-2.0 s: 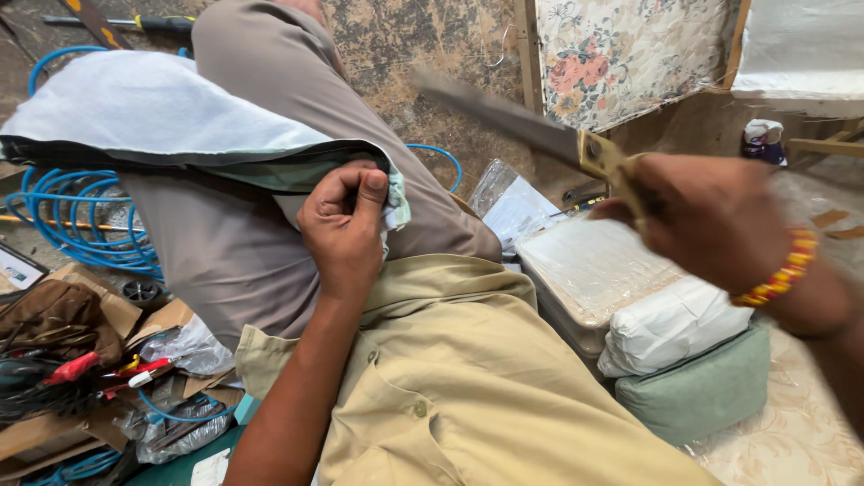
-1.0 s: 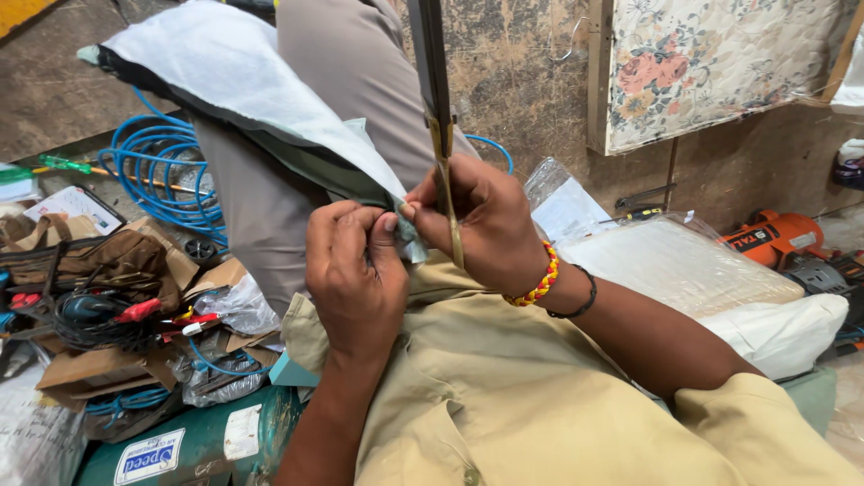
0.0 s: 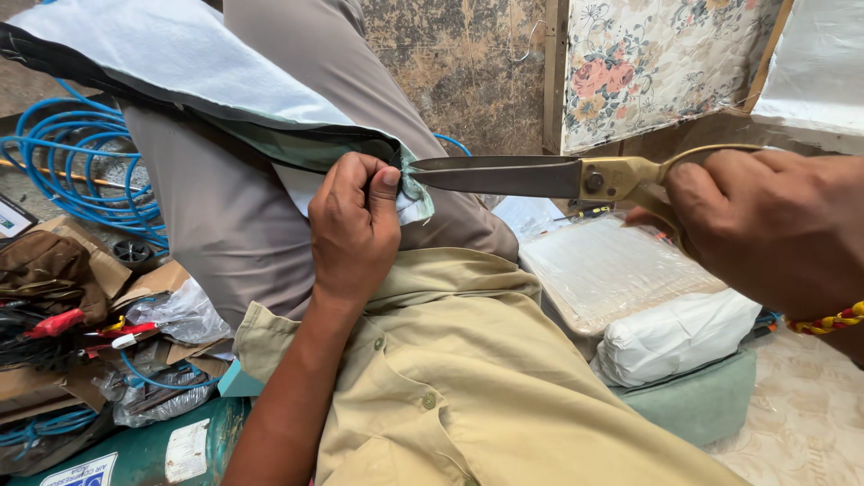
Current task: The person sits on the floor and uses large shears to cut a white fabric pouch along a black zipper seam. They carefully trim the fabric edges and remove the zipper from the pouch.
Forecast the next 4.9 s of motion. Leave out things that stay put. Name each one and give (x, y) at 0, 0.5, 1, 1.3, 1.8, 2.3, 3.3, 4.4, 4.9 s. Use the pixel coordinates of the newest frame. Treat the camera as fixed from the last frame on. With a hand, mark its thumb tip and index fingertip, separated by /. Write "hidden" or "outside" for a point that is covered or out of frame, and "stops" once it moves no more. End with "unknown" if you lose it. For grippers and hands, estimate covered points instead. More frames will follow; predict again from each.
large brass-handled shears: (591, 180) (578, 171) (569, 176) (582, 170) (439, 96) (435, 98) (393, 105) (524, 270) (505, 266)
white and green fabric pouch: (209, 81) (217, 76) (215, 78) (216, 74) (218, 72) (236, 88) (214, 81) (228, 90) (214, 80)
black zipper: (216, 116) (216, 111) (214, 113) (214, 113) (226, 108) (212, 113) (197, 102) (200, 75) (197, 71)
left hand: (393, 165)/(380, 181) (394, 161)/(379, 180) (393, 157)/(379, 179) (390, 156)/(377, 179) (395, 174)/(387, 172) (318, 182)/(316, 179) (376, 204)/(341, 172) (375, 148)/(373, 140) (372, 170)/(369, 157)
right hand: (633, 228)/(697, 197) (649, 190)/(709, 176) (683, 181)/(731, 193) (668, 191)/(717, 183) (427, 198)/(440, 183) (427, 189)/(441, 177) (389, 196)/(383, 189) (555, 332)/(553, 337) (529, 317)/(542, 334)

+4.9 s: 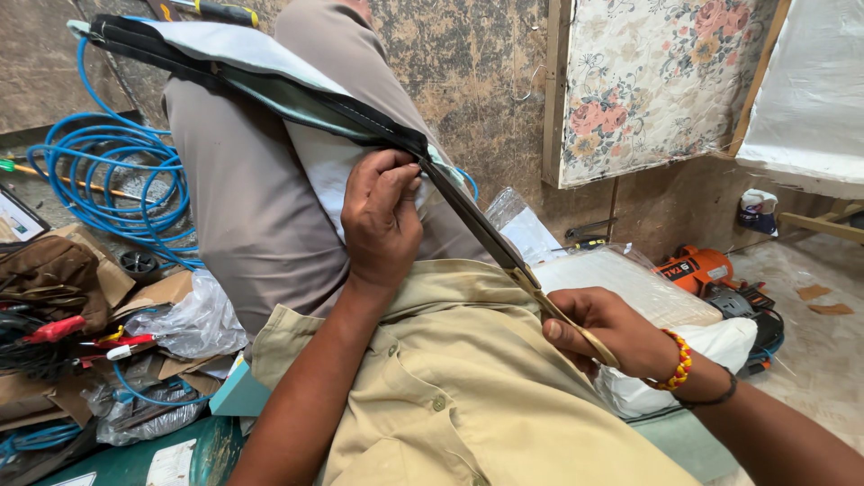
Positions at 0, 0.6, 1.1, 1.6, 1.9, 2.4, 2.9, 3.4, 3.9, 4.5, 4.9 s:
large brass-handled shears: (525, 278) (540, 268) (549, 263) (551, 261) (552, 259) (517, 132) (453, 99) (521, 129) (510, 288) (515, 286) (518, 283)
white and green fabric pouch: (283, 92) (285, 95) (289, 95) (287, 91) (286, 86) (289, 87) (288, 79) (282, 88) (290, 109) (295, 98) (301, 90)
left hand: (411, 181)/(412, 168) (410, 186)/(415, 166) (409, 188)/(416, 167) (409, 188)/(416, 168) (407, 189)/(412, 170) (402, 175)/(401, 168) (392, 158)/(386, 161) (390, 152)/(393, 162) (394, 152)/(392, 165) (404, 160)/(400, 161) (405, 158)/(403, 160)
right hand: (550, 327)/(559, 346) (562, 320)/(590, 340) (584, 307)/(622, 334) (583, 307)/(623, 333) (571, 313)/(611, 330) (481, 219)/(494, 199) (419, 183)/(437, 170) (498, 197)/(505, 204) (552, 332)/(555, 363) (559, 326)/(585, 370) (566, 323)/(594, 370)

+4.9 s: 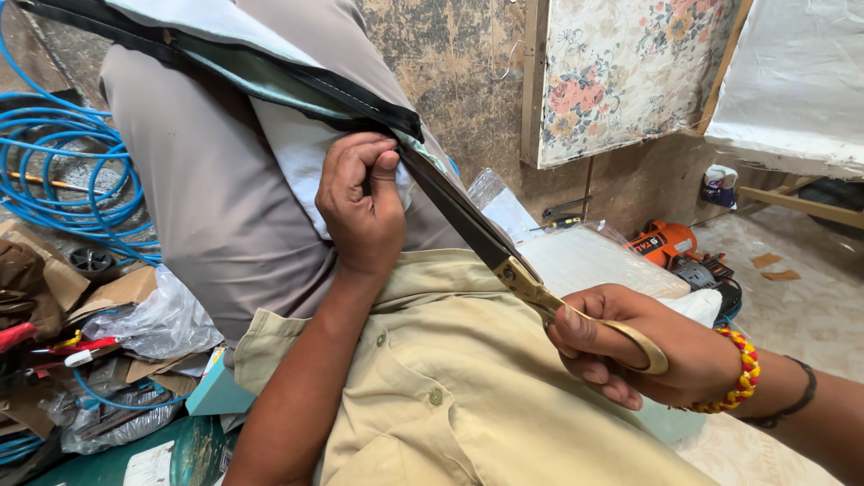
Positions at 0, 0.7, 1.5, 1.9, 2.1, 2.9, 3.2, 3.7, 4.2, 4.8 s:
large brass-handled shears: (513, 275) (504, 273) (495, 276) (485, 277) (488, 277) (496, 280) (498, 286) (454, 71) (460, 59) (414, 85)
white and green fabric pouch: (270, 70) (244, 53) (255, 61) (254, 58) (249, 63) (249, 57) (254, 60) (258, 57) (245, 62) (224, 65)
black zipper: (243, 58) (230, 50) (240, 57) (231, 52) (230, 58) (231, 51) (233, 54) (241, 47) (211, 55) (177, 60)
left hand: (390, 146)/(388, 148) (394, 145)/(390, 146) (388, 142)/(385, 145) (382, 140)/(382, 143) (380, 139)/(380, 142) (389, 144)/(386, 146) (377, 141)/(377, 145) (378, 144)/(375, 146) (330, 131)/(333, 134) (347, 141)/(332, 125)
right hand: (565, 315)/(593, 360) (537, 324)/(570, 354) (530, 318)/(540, 353) (514, 331)/(506, 349) (514, 331)/(521, 351) (536, 324)/(557, 363) (527, 345)/(551, 362) (413, 171)/(429, 150) (410, 151)/(428, 142) (376, 180)/(390, 163)

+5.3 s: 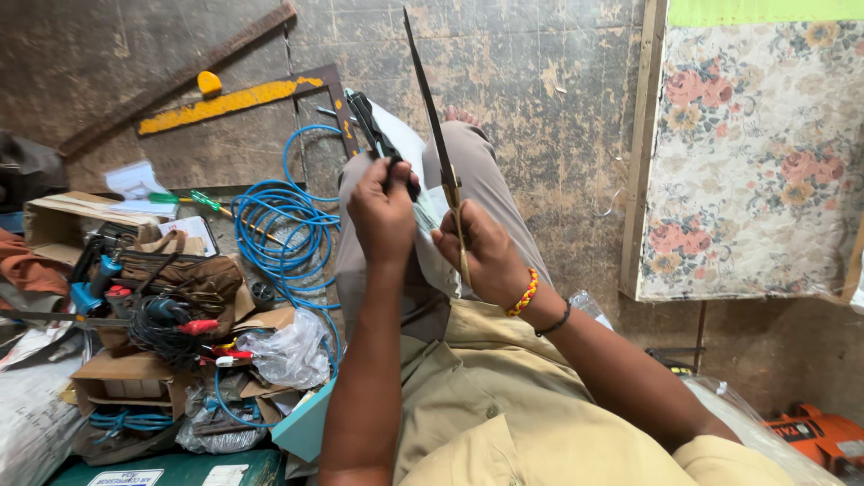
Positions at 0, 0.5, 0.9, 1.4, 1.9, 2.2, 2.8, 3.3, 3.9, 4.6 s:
large brass-handled shears: (450, 186) (696, 337) (685, 281) (459, 147) (399, 221) (403, 233) (392, 244) (409, 219) (405, 186) (583, 312)
white and green fabric pouch: (408, 162) (456, 272) (482, 258) (492, 243) (436, 220) (438, 226) (445, 236) (426, 245) (430, 253) (473, 259)
black zipper: (377, 138) (177, 193) (161, 183) (296, 356) (365, 287) (331, 288) (346, 262) (353, 272) (351, 259) (354, 273)
left hand: (400, 163)/(404, 169) outside outside (109, 369)/(173, 347) (364, 325)/(327, 309) (392, 270)/(377, 284) (340, 267)/(341, 260) (370, 281)/(356, 279) (359, 256)/(363, 260) (458, 249)/(449, 245)
right hand: (435, 235)/(451, 230) (642, 364)/(649, 348) (660, 322)/(661, 311) (469, 204)/(468, 188) (413, 272)/(421, 256) (409, 285)/(421, 263) (397, 288)/(407, 280) (404, 286)/(415, 265) (405, 248)/(417, 240) (599, 372)/(592, 375)

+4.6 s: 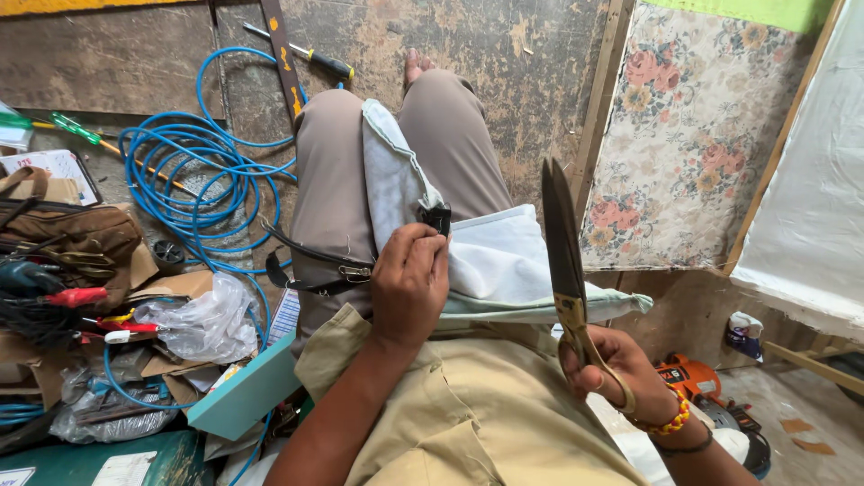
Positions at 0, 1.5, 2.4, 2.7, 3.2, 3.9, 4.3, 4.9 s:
large brass-handled shears: (571, 311) (505, 324) (532, 318) (530, 240) (423, 156) (525, 335) (515, 332) (528, 326)
white and green fabric pouch: (466, 257) (469, 244) (466, 240) (451, 235) (452, 230) (462, 247) stops
black zipper: (324, 270) (315, 252) (318, 250) (320, 241) (308, 233) (312, 244) (314, 240) (325, 236)
left hand: (447, 243)/(440, 240) (420, 211)/(414, 208) (406, 223)/(408, 215) (406, 213)/(401, 210) (390, 211)/(383, 218) (417, 189)/(410, 201) (421, 192)/(414, 202) (421, 202)/(414, 202)
right hand: (590, 377)/(574, 373) (538, 368)/(546, 392) (550, 374)/(597, 382) (508, 309)/(520, 297) (417, 216)/(431, 205) (551, 387)/(564, 407) (544, 386)/(558, 409) (549, 383)/(580, 400)

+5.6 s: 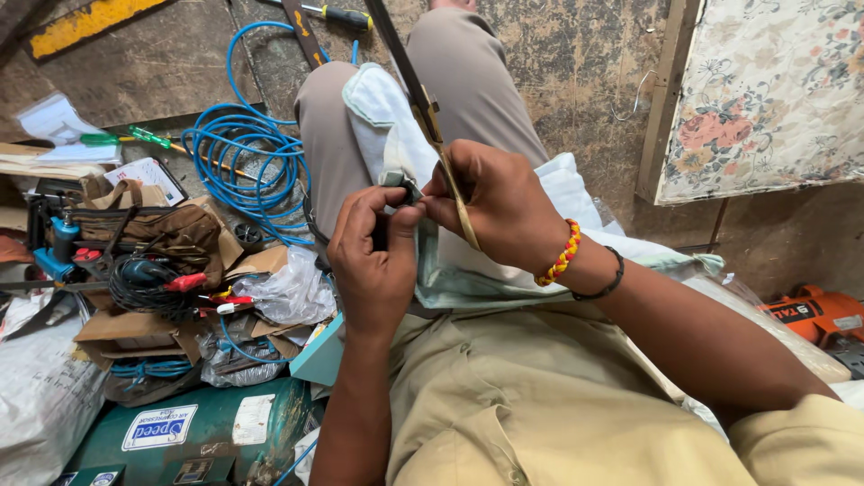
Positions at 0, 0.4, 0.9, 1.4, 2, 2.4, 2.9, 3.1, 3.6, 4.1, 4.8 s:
large brass-handled shears: (427, 115) (425, 140) (580, 291) (551, 331) (552, 325) (509, 168) (421, 128) (427, 118) (568, 319) (544, 325) (553, 316)
black zipper: (317, 236) (317, 235) (308, 257) (313, 255) (319, 249) (318, 248) (390, 198) (304, 226) (310, 259) (308, 256) (314, 247)
left hand: (409, 205)/(399, 198) (412, 206)/(407, 207) (426, 189)/(422, 192) (430, 192)/(425, 193) (424, 193)/(420, 191) (416, 192)/(416, 188) (398, 202)/(386, 195) (401, 193)/(392, 193) (414, 188)/(409, 199) (419, 194)/(410, 202) (419, 198)/(411, 198)
right hand: (421, 209)/(442, 193) (435, 223)/(447, 208) (593, 366)/(591, 366) (583, 388)/(600, 412) (577, 392)/(606, 412) (475, 272)/(497, 239) (425, 215)/(441, 195) (426, 216)/(447, 197) (597, 395)/(602, 397) (584, 384)/(602, 409) (568, 383)/(612, 403)

